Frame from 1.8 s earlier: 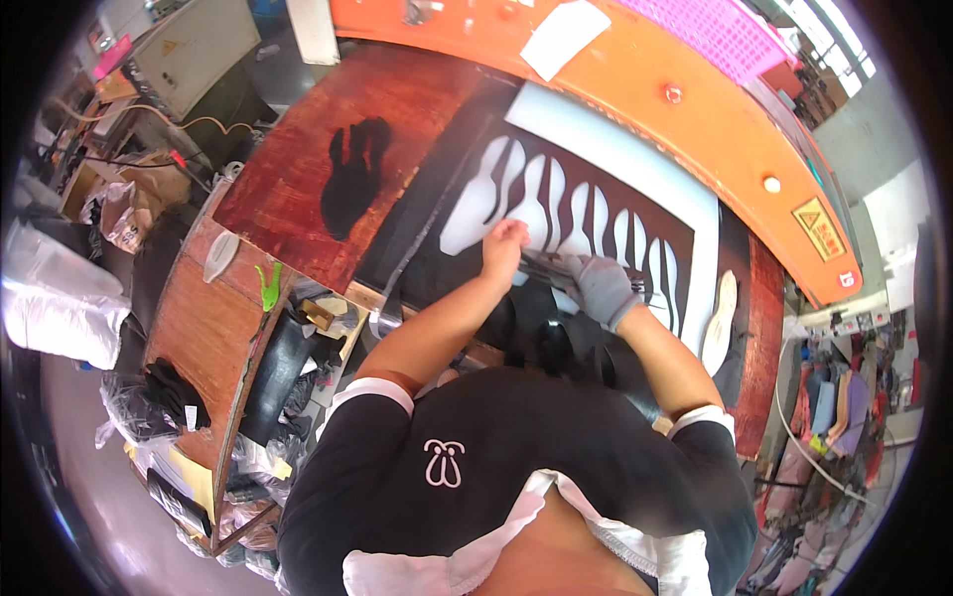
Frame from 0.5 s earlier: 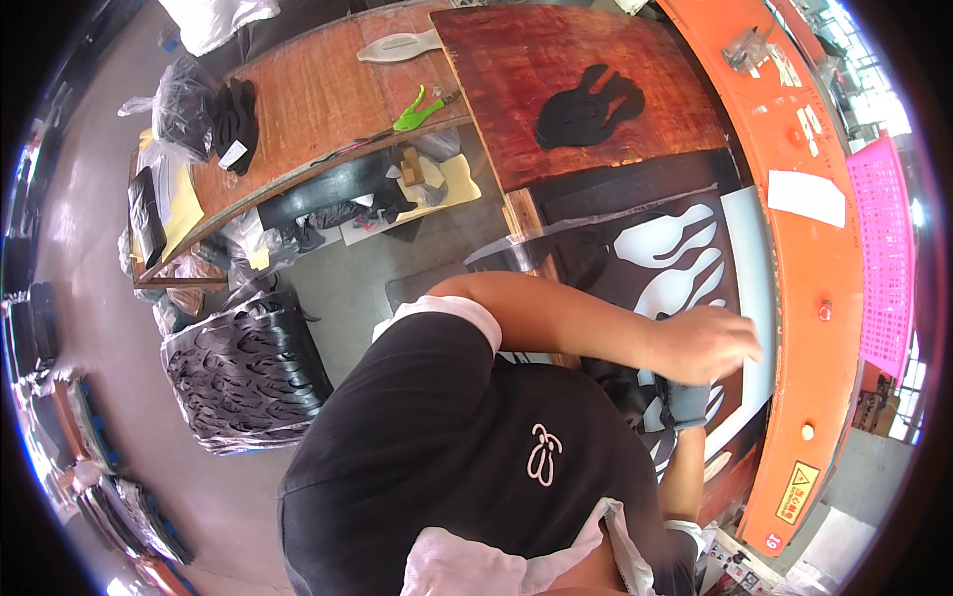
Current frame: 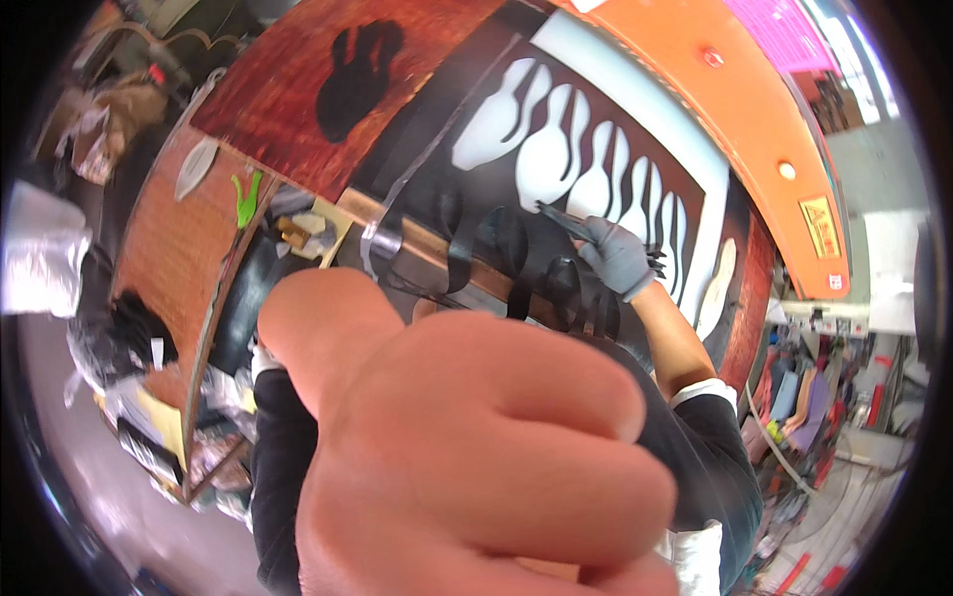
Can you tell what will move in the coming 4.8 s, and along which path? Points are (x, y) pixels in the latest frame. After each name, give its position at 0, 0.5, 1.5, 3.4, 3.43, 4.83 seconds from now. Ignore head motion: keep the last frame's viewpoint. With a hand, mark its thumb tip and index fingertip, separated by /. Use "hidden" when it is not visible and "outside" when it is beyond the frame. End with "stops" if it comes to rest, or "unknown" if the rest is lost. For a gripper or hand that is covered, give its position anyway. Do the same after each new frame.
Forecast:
stack of black cut sole pieces: (593, 237) (581, 229) (574, 232) (526, 187) (530, 150) (334, 53)
black sheet with sole-shaped cutouts: (548, 213) (548, 213) (548, 213) (548, 213) (548, 213) (501, 225)
left hand: outside (522, 594)/outside outside (520, 177)/(535, 169) (517, 139)/(535, 132) (328, 194)/(330, 189)
right hand: (579, 245)/(583, 232) (554, 237)/(556, 218) (536, 245)/(540, 226) (574, 286)/(604, 258) (588, 282)/(627, 254) (617, 356)/(623, 346)

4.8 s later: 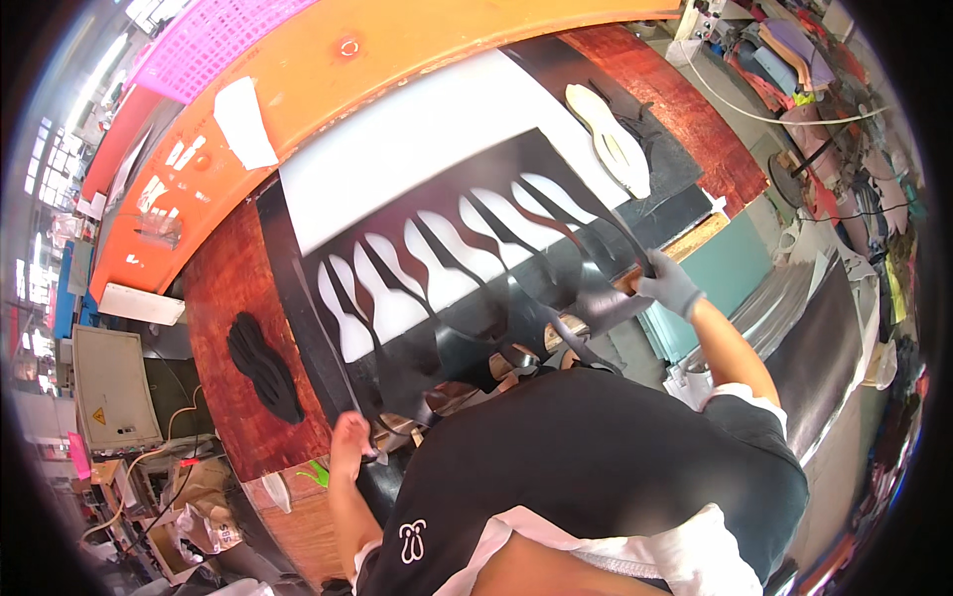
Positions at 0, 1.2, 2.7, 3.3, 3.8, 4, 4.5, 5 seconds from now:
black sheet with sole-shaped cutouts: (474, 298) (651, 369) (650, 566) stops
glossy black uncut sheet: (797, 350) (797, 350) (797, 350) (797, 350) (797, 350) (797, 350) (810, 338) (832, 328)
left hand: (364, 424)/(362, 421) (695, 287)/(692, 285) (668, 468)/(666, 470) (724, 425)/(725, 417) (772, 335)/(767, 331) (763, 341)/(758, 339) (750, 358)/(745, 351) (822, 390)/(817, 382)
right hand: (635, 279)/(633, 264) (717, 479)/(711, 473) (504, 559)/(503, 563) (699, 538)/(697, 538) (780, 434)/(775, 438) (783, 436)/(780, 448) (792, 438)/(784, 446) (832, 373)/(825, 379)

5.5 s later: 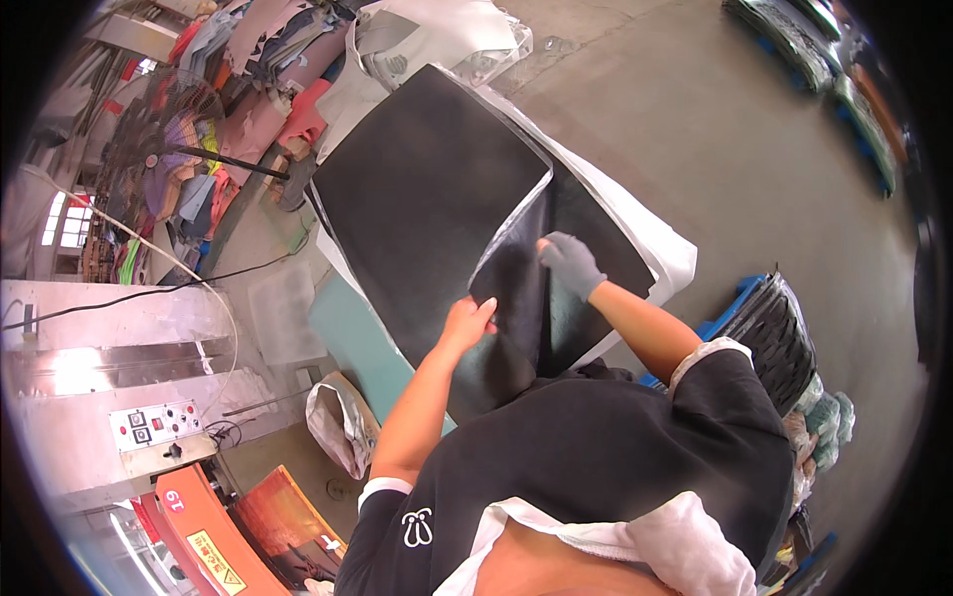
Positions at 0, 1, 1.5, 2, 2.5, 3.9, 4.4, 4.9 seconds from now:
glossy black uncut sheet: (432, 216) (434, 242) (426, 242) (426, 243) (433, 235) (420, 219) (405, 209) (391, 236)
left hand: (495, 300)/(491, 313) (469, 300)/(465, 298) (467, 306)/(471, 303) (468, 303)/(471, 300) (481, 293)/(476, 293) (460, 317)/(459, 325) (423, 349)/(420, 355) (401, 376)/(405, 370)
right hand: (543, 247)/(542, 251) (393, 514)/(361, 499) (356, 541)/(342, 529) (380, 557)/(369, 541) (392, 552)/(369, 529) (531, 170)/(541, 187) (506, 137)/(517, 137) (418, 270)/(421, 266)

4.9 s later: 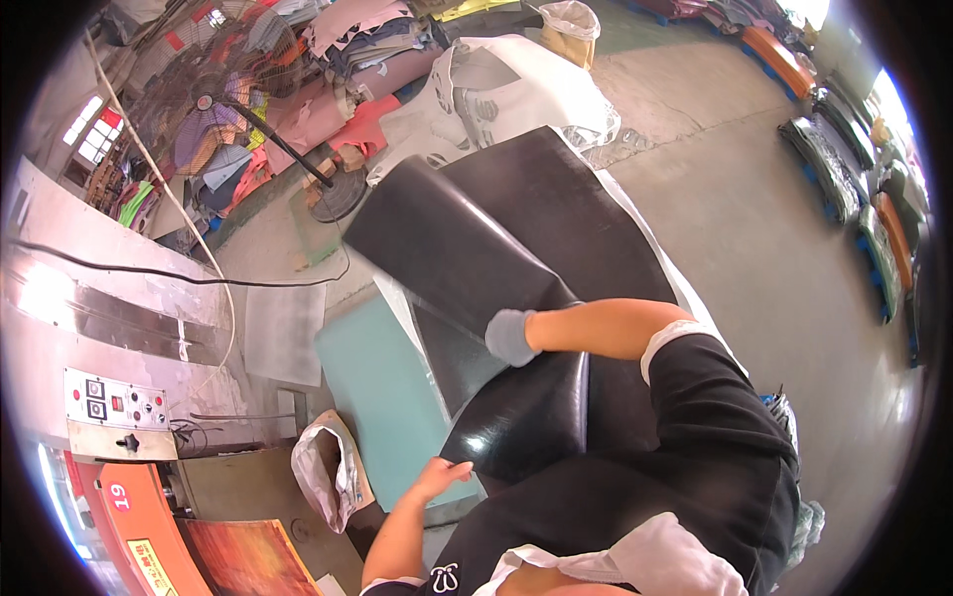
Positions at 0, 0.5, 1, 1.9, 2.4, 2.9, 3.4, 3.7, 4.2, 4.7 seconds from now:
glossy black uncut sheet: (484, 305) (477, 326) (474, 492) hidden outside outside outside outside outside outside
left hand: (466, 462)/(463, 453) (455, 349)/(496, 364) (381, 548)/(388, 535) unknown
right hand: (516, 353)/(518, 349) (556, 380)/(551, 369) (507, 569)/(513, 561) outside/(477, 586) outside outside outside outside outside outside

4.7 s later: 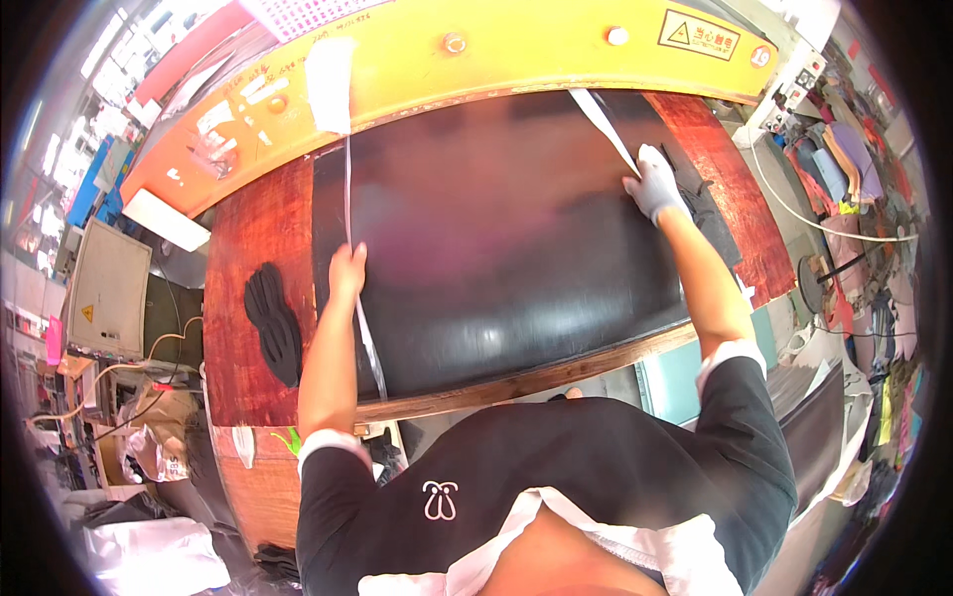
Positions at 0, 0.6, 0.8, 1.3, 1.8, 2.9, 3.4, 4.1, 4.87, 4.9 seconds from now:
glossy black uncut sheet: (503, 238) (485, 213) (490, 210) (490, 213) (501, 209) (513, 188) stops
cream sole-shaped cutting die: (658, 167) (658, 167) (658, 167) (658, 167) (666, 204) (405, 220) (408, 207) (411, 206) (398, 207) (398, 206)
left hand: (366, 245)/(362, 255) (372, 259)/(357, 246) (368, 257)/(354, 245) (357, 267)/(342, 255) (370, 295)/(356, 288) (423, 301)/(397, 277) (390, 175)/(384, 164) (407, 165)/(409, 159) stops
right hand: (626, 180)/(639, 170) (563, 283)/(574, 248) (560, 281)/(572, 248) (610, 220)/(624, 199) (654, 206)/(668, 191) (416, 227)/(436, 204) (455, 298)/(453, 234) stops

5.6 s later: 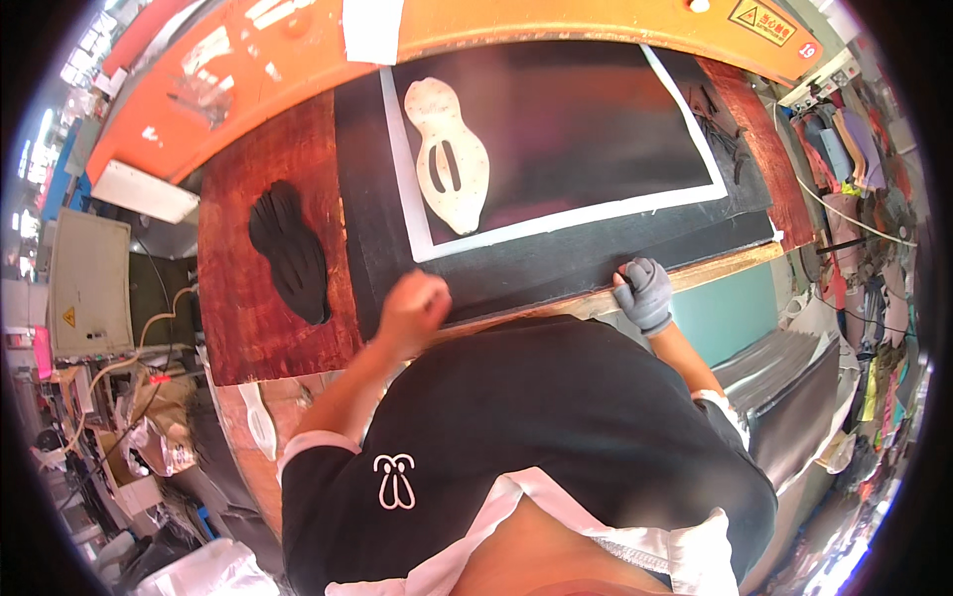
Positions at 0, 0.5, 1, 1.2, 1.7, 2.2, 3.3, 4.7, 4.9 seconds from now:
cream sole-shaped cutting die: (447, 155) (447, 155) (447, 155) (447, 155) (447, 155) (447, 155) (460, 156) (521, 143) (522, 139)
red wooden sliding press table with cutting board: (529, 176) (535, 154) (563, 227) (545, 228) (561, 262) (511, 126) (535, 169) stops
left hand: (445, 297)/(442, 294) (420, 264)/(408, 280) (422, 271)/(414, 284) (419, 276)/(412, 287) (437, 325)/(425, 334) (414, 238)/(406, 246) (444, 236)/(423, 204) (440, 207)/(427, 218) (439, 198)/(428, 205)
right hand: (619, 281)/(628, 274) (587, 209)/(590, 210) (734, 161)/(726, 168) (642, 231)/(650, 231) (646, 283)/(651, 280) (613, 186)/(623, 193) (433, 180)/(461, 139) (493, 164)/(510, 130) (505, 154)/(520, 119)

